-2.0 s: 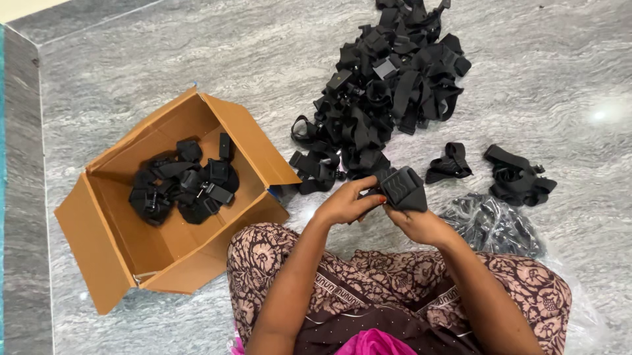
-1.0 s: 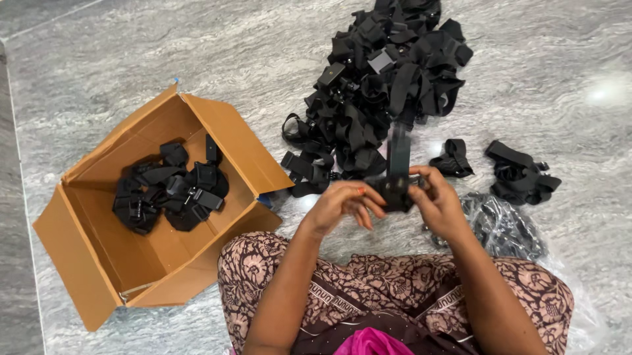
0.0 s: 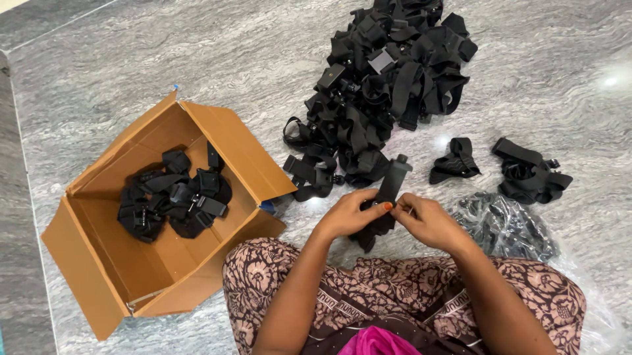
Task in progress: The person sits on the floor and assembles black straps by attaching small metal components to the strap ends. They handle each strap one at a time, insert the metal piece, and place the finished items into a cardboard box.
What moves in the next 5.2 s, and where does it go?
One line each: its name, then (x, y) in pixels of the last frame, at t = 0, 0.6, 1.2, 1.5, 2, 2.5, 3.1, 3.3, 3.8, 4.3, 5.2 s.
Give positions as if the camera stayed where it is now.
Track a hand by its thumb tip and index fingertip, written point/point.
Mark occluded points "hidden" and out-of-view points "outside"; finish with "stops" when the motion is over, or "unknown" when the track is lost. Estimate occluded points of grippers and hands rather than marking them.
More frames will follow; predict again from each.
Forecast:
black head strap with phone clamp and thumbscrew: (382, 205) (378, 196) (397, 216) (395, 211) (387, 196) (386, 194) (375, 202) (375, 194) (373, 187) (376, 195) (376, 186)
left hand: (390, 210)/(386, 197) (385, 203)/(376, 184) (394, 234)/(398, 210) (386, 231)/(391, 206) (385, 214)/(383, 190) (385, 209)/(384, 184) (380, 185)/(382, 194) (376, 180)/(380, 188) (372, 172)/(379, 179) (374, 178)/(381, 187) (375, 174)/(381, 179)
right hand: (395, 212)/(398, 215) (390, 205)/(390, 207) (401, 227)/(396, 233) (390, 229)/(384, 235) (380, 219)/(384, 227) (382, 210)/(386, 220) (388, 195)/(386, 216) (381, 204)/(397, 196) (387, 196)/(393, 192) (401, 196)/(399, 190) (396, 192)/(397, 189)

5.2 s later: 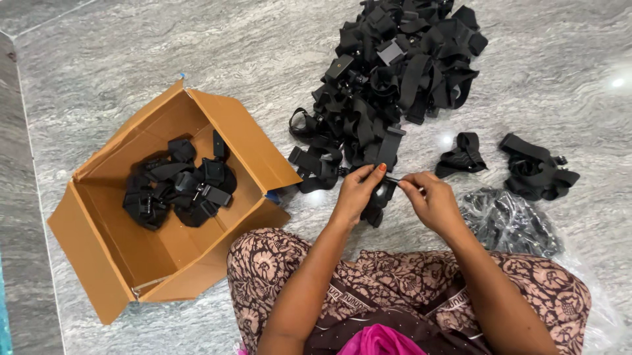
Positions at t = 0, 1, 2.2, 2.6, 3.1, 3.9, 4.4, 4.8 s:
left hand: (382, 167)/(387, 173) (386, 168)/(388, 175) (387, 168)/(391, 175) (386, 173)/(388, 174) (377, 167)/(374, 162) (385, 174)/(391, 180) (379, 167)/(388, 173) (380, 167)/(388, 171)
right hand: (402, 186)/(404, 183) (405, 179)/(405, 179) (402, 188)/(410, 178) (406, 189)/(406, 168) (411, 180)/(405, 181) (406, 198)/(413, 189) (409, 190)/(411, 182) (406, 188)/(406, 182)

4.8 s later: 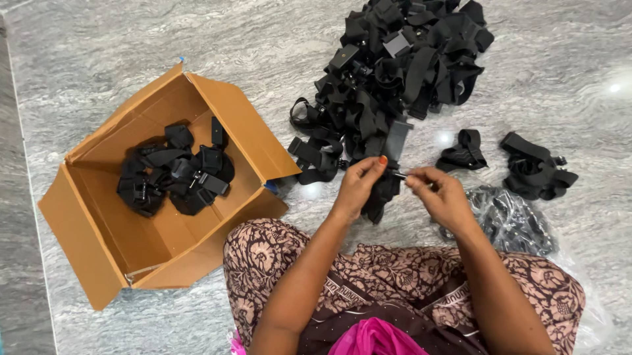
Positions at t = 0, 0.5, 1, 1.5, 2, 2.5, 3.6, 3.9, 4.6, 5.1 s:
left hand: (382, 161)/(390, 166) (379, 163)/(385, 168) (378, 159)/(385, 162) (374, 160)/(381, 166) (372, 157)/(381, 163) (378, 162)/(385, 168) (367, 159)/(377, 164) (369, 159)/(380, 164) (375, 164)/(382, 172) (376, 161)/(385, 167)
right hand: (407, 183)/(407, 177) (406, 185)/(406, 178) (406, 183)/(405, 176) (414, 185)/(414, 175) (417, 179)/(416, 167) (409, 179)/(404, 180) (417, 180)/(415, 170) (426, 178)/(428, 163) (408, 187)/(407, 178) (404, 187)/(405, 177)

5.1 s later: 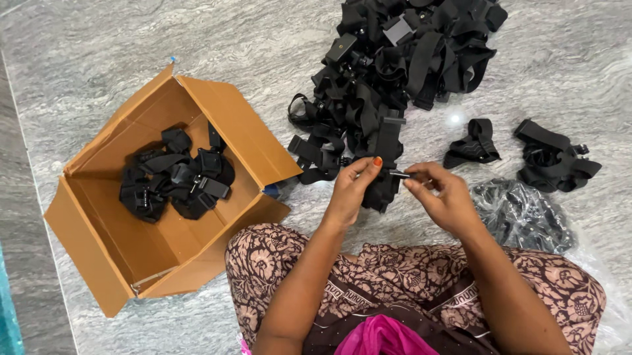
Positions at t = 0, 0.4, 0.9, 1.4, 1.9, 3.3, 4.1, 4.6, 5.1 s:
black head strap with phone clamp and thumbscrew: (384, 170) (387, 173) (390, 173) (386, 171) (382, 175) (378, 167) (384, 179) (383, 177) (393, 180)
left hand: (377, 162)/(386, 166) (381, 165)/(389, 171) (386, 165)/(392, 171) (380, 163)/(387, 168) (367, 158)/(386, 164) (371, 172)/(367, 146) (371, 171)/(372, 152) (370, 168)/(371, 152) (382, 184)/(379, 155)
right hand: (407, 186)/(409, 175) (418, 174)/(409, 186) (416, 172)/(413, 185) (412, 179)/(409, 185) (410, 188)/(411, 185) (418, 194)/(427, 169) (417, 198)/(421, 175) (421, 192)/(418, 174) (429, 178)/(434, 179)

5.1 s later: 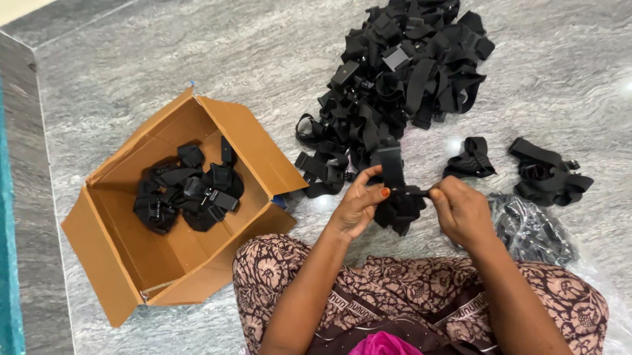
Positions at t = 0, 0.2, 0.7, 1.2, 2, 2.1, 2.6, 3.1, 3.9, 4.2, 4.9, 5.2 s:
black head strap with phone clamp and thumbscrew: (397, 191) (393, 183) (389, 190) (386, 181) (394, 197) (390, 192) (385, 192) (390, 189) (384, 188) (391, 189) (389, 193) (390, 188)
left hand: (387, 194)/(383, 169) (382, 182)/(378, 163) (376, 186)/(375, 165) (374, 181)/(373, 164) (387, 191)/(384, 171) (381, 181)/(380, 170) (379, 179)/(376, 168) (379, 185)/(377, 167) (372, 180)/(369, 164) (382, 188)/(377, 164) (377, 178)/(377, 168) (382, 187)/(379, 166)
right hand: (431, 190)/(436, 191) (426, 198)/(430, 174) (424, 208)/(428, 186) (419, 202)/(424, 178) (418, 192)/(419, 188) (422, 202)/(423, 180) (420, 196)/(420, 179) (419, 198)/(423, 189) (413, 209)/(419, 185) (423, 182)/(430, 192) (422, 195)/(422, 182) (421, 190)/(423, 194)

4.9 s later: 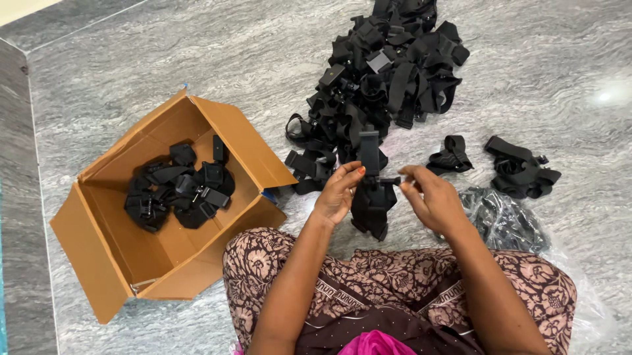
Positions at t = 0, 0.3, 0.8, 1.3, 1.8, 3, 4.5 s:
right hand: (403, 185)/(402, 173) (403, 182)/(405, 187) (396, 180)/(401, 182) (397, 187)/(399, 181) (393, 181)/(397, 171) (412, 178)/(409, 178) (398, 182)/(401, 171)

